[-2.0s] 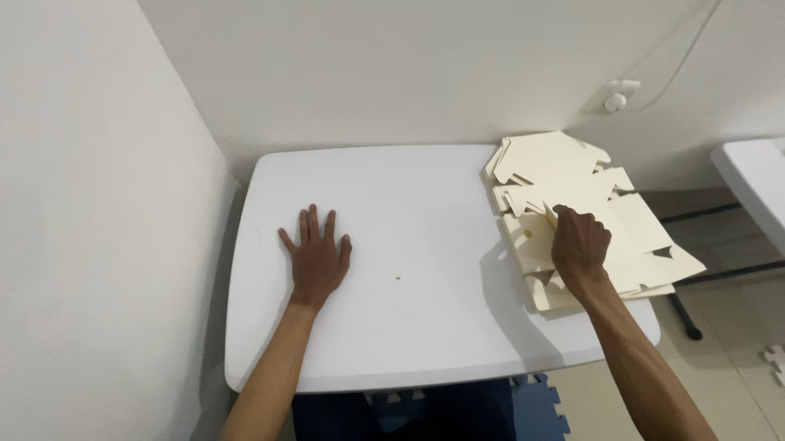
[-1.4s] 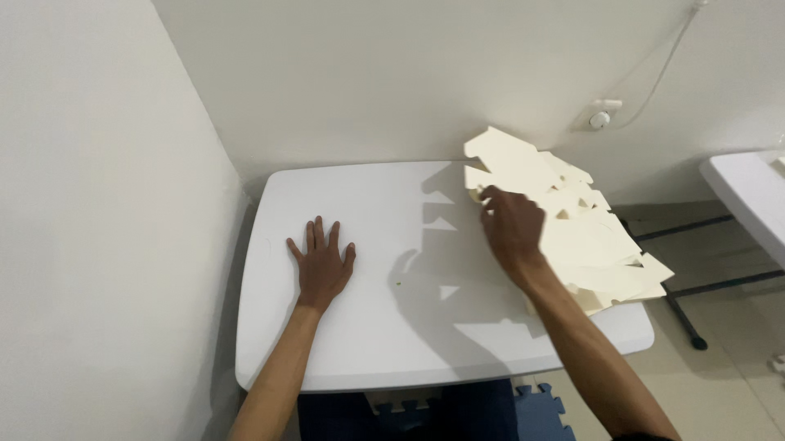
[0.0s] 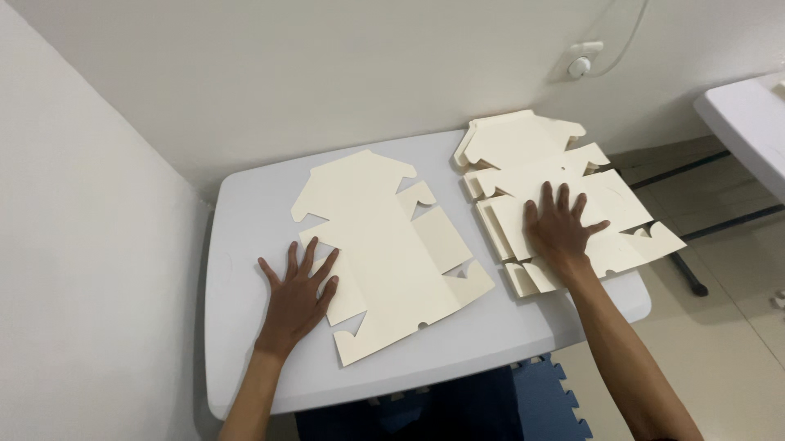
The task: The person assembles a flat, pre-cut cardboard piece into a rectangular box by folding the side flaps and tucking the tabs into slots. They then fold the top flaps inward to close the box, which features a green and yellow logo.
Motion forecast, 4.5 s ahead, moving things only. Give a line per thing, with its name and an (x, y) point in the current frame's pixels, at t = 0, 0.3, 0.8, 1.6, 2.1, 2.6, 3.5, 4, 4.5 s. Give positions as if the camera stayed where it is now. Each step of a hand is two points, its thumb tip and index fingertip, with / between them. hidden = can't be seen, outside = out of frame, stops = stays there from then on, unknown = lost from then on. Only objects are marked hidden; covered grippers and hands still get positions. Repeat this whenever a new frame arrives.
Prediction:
cream die-cut cardboard box blank: (383, 251) (380, 253) (380, 246) (377, 248) (381, 247) (377, 242) stops
left hand: (337, 278)/(341, 253) (329, 279)/(338, 249) (351, 280)/(353, 257) (356, 296)/(358, 269) (359, 299)/(360, 271) (364, 294)/(359, 263) (367, 276)/(355, 248) (388, 279)/(374, 252) (372, 278)/(368, 249)
right hand: (530, 202)/(546, 186) (510, 214)/(508, 198) (461, 325)/(454, 307) (454, 315)/(467, 280) (451, 296)/(470, 248) (425, 284)/(431, 260) (429, 255)/(425, 237) (395, 278)/(397, 262) (416, 267)/(411, 254)

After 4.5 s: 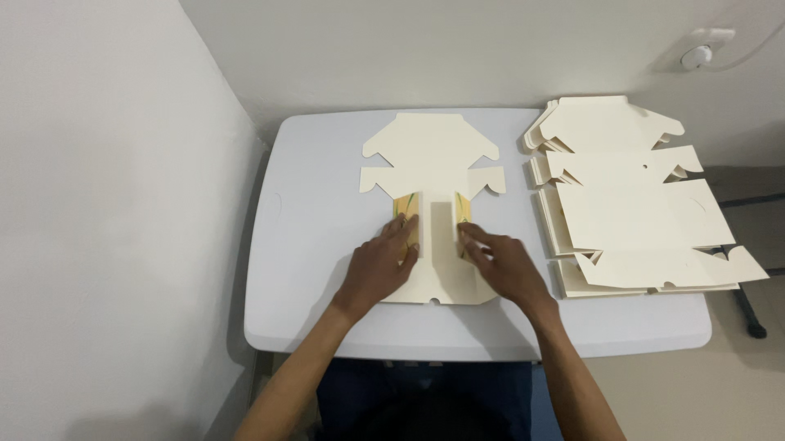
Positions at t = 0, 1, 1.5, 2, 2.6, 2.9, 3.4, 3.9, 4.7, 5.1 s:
cream die-cut cardboard box blank: (433, 208) (434, 203) (429, 198) (430, 198) (434, 197) (431, 197) (427, 201) (412, 282) stops
left hand: (418, 247)/(418, 218) (410, 283)/(410, 275) (409, 273)/(425, 247) (404, 266)/(386, 259) (397, 264)/(384, 251) (410, 267)/(402, 243) (420, 268)/(398, 227) (443, 231)/(446, 214) (449, 234)/(451, 227) (452, 237)/(453, 233)
right hand: (466, 245)/(461, 231) (475, 287)/(501, 228) (457, 273)/(456, 238) (458, 265)/(480, 249) (475, 251)/(481, 219) (471, 252)/(476, 234) (479, 248)/(481, 231) (486, 230)/(470, 224) (474, 223)/(467, 219) (484, 207)/(474, 209)

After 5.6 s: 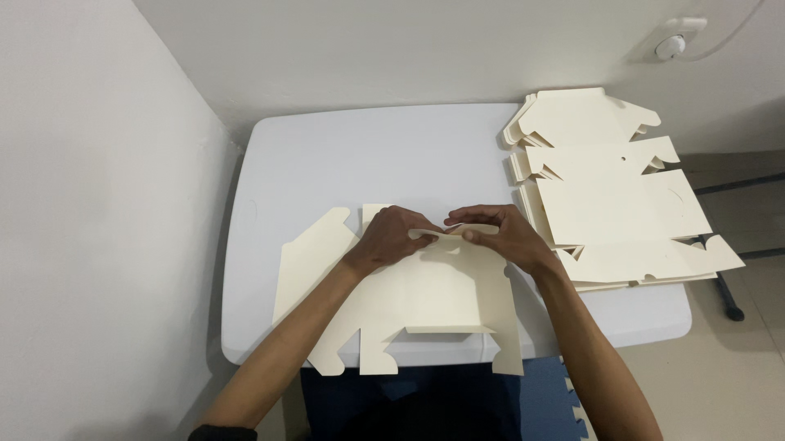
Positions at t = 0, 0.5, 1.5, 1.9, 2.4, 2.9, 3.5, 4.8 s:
cream die-cut cardboard box blank: (395, 290) (394, 289) (395, 290) (391, 287) (391, 287) (395, 289) (397, 290) (409, 300)
left hand: (432, 239)/(442, 234) (434, 251)/(443, 248) (434, 243)/(439, 244) (437, 241)/(443, 244) (437, 238)/(440, 233) (440, 238)/(443, 232) (440, 239)/(446, 228) (450, 245)/(455, 236)
right hand: (457, 236)/(450, 215) (461, 244)/(449, 235) (462, 242)/(460, 232) (458, 245)/(455, 234) (465, 252)/(456, 242) (466, 243)/(468, 238) (461, 238)/(461, 232) (464, 242)/(464, 232)

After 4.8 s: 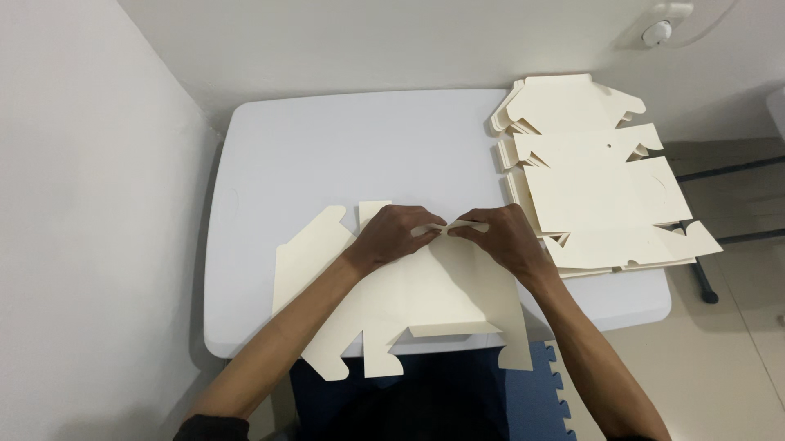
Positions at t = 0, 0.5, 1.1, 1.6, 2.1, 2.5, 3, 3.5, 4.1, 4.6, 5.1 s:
cream die-cut cardboard box blank: (397, 289) (399, 296) (395, 290) (402, 297) (398, 287) (393, 278) (384, 269) (383, 241) (381, 235) stops
left hand: (438, 233)/(444, 224) (445, 241)/(449, 222) (444, 239)/(451, 221) (441, 240)/(447, 220) (438, 231)/(444, 207) (439, 230)/(443, 202) (438, 226)/(439, 200) (417, 301)/(420, 294) (426, 281)/(433, 277) (426, 274)/(431, 265) (427, 275)/(424, 271)
right hand: (452, 230)/(452, 220) (452, 231)/(453, 222) (455, 233)/(451, 226) (459, 233)/(455, 225) (458, 227)/(451, 222) (461, 227)/(452, 223) (456, 227)/(452, 224) (468, 234)/(462, 226) (470, 309)/(472, 299) (455, 265)/(463, 258) (458, 266)/(471, 264)

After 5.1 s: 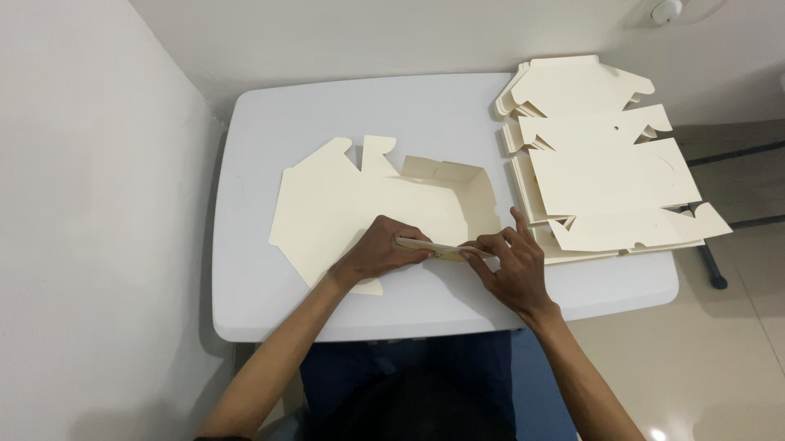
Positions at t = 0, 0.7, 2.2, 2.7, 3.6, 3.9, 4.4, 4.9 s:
cream die-cut cardboard box blank: (386, 214) (386, 214) (389, 213) (388, 212) (372, 152) (368, 157) (367, 160) (367, 163)
left hand: (432, 258)/(430, 255) (431, 265)/(434, 258) (433, 259)/(432, 255) (435, 256)/(436, 245) (418, 187)/(421, 185) (417, 193)/(421, 190) (418, 189)/(421, 185) (416, 196)/(417, 192)
right hand: (463, 250)/(476, 247) (457, 248)/(472, 245) (459, 256)/(460, 251) (459, 251)/(466, 246) (428, 192)/(434, 182) (430, 195)/(435, 189) (436, 188)/(436, 183) (428, 193)/(437, 193)

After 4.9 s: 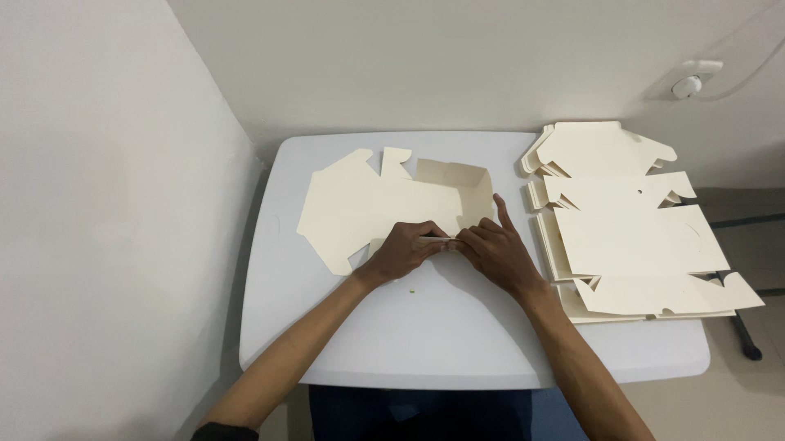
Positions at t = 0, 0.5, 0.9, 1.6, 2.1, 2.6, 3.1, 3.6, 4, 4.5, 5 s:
cream die-cut cardboard box blank: (397, 212) (405, 253) (395, 238) (403, 223) (412, 223) stops
left hand: (444, 247)/(445, 242) (447, 255)/(449, 241) (395, 237)/(405, 217) (414, 224)/(418, 218) (414, 217)/(424, 198) (398, 226)/(417, 220) (336, 204)/(332, 198) (367, 220)/(366, 196) (356, 239)/(364, 202) (372, 231)/(364, 198) (373, 216)/(359, 197)
right hand: (454, 244)/(462, 244) (478, 218)/(474, 223) (458, 253)/(460, 258) (453, 249)/(458, 237) (466, 218)/(482, 189) (466, 178)/(436, 199) (430, 211)/(428, 204) (430, 220)/(421, 215) stops

